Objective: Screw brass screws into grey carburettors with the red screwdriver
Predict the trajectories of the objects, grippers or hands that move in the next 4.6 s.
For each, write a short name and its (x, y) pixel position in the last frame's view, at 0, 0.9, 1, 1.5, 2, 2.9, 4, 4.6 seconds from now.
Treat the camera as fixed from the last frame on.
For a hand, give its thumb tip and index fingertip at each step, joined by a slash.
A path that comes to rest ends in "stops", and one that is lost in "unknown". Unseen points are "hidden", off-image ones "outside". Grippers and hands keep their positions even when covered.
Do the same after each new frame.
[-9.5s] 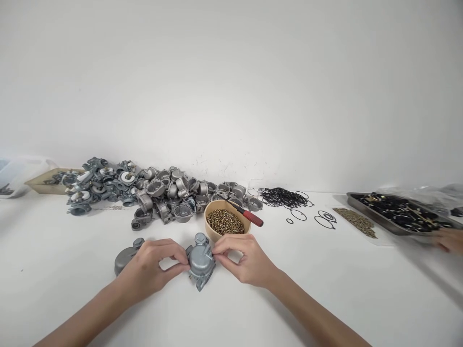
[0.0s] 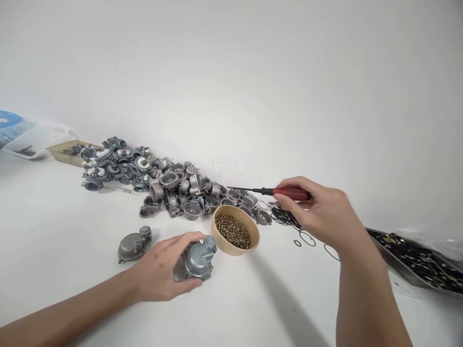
red-handled screwdriver: (271, 192) (256, 240) (255, 240) (250, 243) (236, 245) (239, 245) (245, 245) (241, 245)
left hand: (193, 278)/(205, 240) (193, 278)/(203, 243) (193, 279)/(203, 242) (193, 277)/(206, 240) (198, 279)/(210, 258) stops
right hand: (277, 197)/(277, 195) (267, 229)/(267, 234) (265, 230)/(265, 234) (255, 233)/(250, 230) (237, 247)/(219, 217) (240, 237)/(224, 215) (243, 247)/(226, 219) (231, 257)/(223, 224)

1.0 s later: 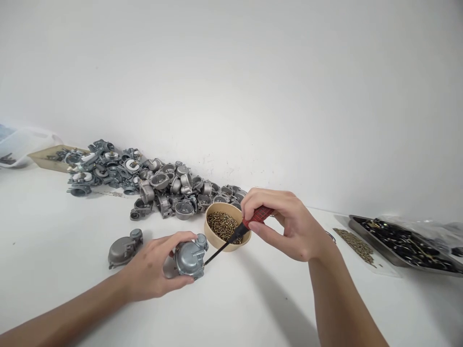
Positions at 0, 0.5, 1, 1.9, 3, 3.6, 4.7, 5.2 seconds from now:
red-handled screwdriver: (239, 232) (234, 235) (217, 238) (221, 237) (225, 237) stops
left hand: (185, 276)/(194, 239) (185, 274)/(197, 237) (191, 276)/(202, 254) stops
right hand: (250, 221)/(250, 226) (240, 226)/(235, 223) (221, 240)/(198, 211) (223, 230)/(205, 209) (226, 239)/(206, 213) (215, 250)/(205, 218) (221, 238)/(206, 211) (212, 250)/(205, 219)

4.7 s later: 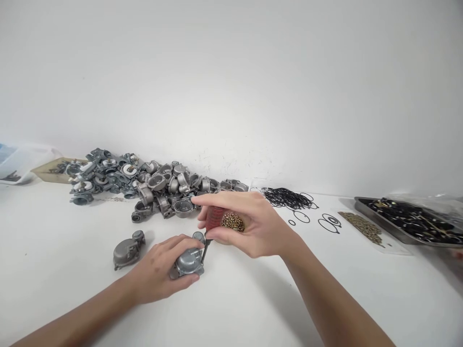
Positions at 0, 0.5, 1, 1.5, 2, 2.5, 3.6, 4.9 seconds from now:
red-handled screwdriver: (211, 229) (213, 231) (207, 231) (214, 220) (193, 235) (190, 235) (180, 238) (189, 243)
left hand: (191, 270)/(200, 248) (191, 270)/(201, 248) (191, 271)/(201, 247) (195, 279)/(192, 225) (192, 285)/(195, 237) (192, 281)/(195, 236) (191, 279)/(195, 237) (191, 275)/(196, 236)
right hand: (210, 230)/(190, 205) (201, 243)/(192, 213) (205, 234)/(190, 214) (218, 222)/(209, 191) (193, 238)/(181, 210) (193, 238)/(178, 209) (187, 238)/(160, 217) (189, 242)/(173, 236)

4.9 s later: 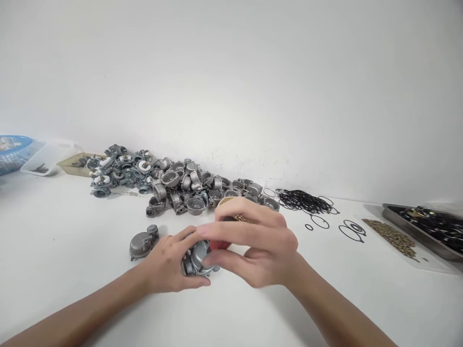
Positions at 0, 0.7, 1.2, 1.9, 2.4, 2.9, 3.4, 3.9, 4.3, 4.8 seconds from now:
grey carburettor with domed cover: (199, 258) (200, 259) (202, 260) (189, 264) (178, 264) (171, 265) (215, 252) (348, 224) (354, 235) (351, 236)
red-handled screwdriver: (216, 246) (215, 245) (218, 242) (270, 243) (250, 205) (251, 213) stops
left hand: (204, 275)/(210, 236) (205, 275)/(208, 239) (207, 274)/(212, 237) (207, 277)/(214, 242) (203, 276)/(208, 226) (199, 269)/(203, 210) (203, 265)/(203, 220) (203, 274)/(207, 230) (200, 276)/(207, 233) (200, 273)/(212, 238)
right hand: (212, 244)/(198, 237) (211, 245)/(197, 237) (216, 239)/(202, 231) (305, 231)/(313, 222) (254, 209)/(255, 208) (216, 267)/(198, 240) (231, 250)/(220, 230) (341, 225)/(344, 211) (343, 232)/(353, 223) (341, 229)/(355, 218)

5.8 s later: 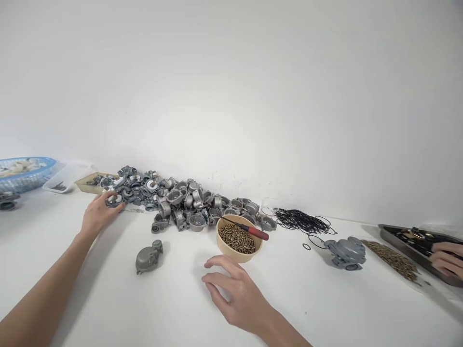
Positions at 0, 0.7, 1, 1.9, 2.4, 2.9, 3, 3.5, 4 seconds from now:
carburettor body with white float: (114, 199) (197, 259) (203, 270) (206, 269) (206, 269) (204, 263) stops
grey metal float bowl cover: (197, 222) (197, 222) (197, 222) (199, 223) (204, 225) (227, 239) stops
left hand: (124, 200)/(118, 196) (195, 268)/(204, 250) (202, 283)/(212, 266) (193, 227)/(195, 229) (202, 237)/(202, 237) (213, 269)/(216, 247) (209, 271)/(211, 252) (209, 271)/(212, 261) (206, 269)/(211, 253)
right hand: (212, 283)/(202, 285) (214, 272)/(213, 242) (208, 283)/(205, 249) (221, 262)/(213, 247) (228, 256)/(230, 232) (229, 250)/(237, 228) (230, 249)/(238, 226) (228, 252)/(237, 227) (229, 254)/(235, 229)

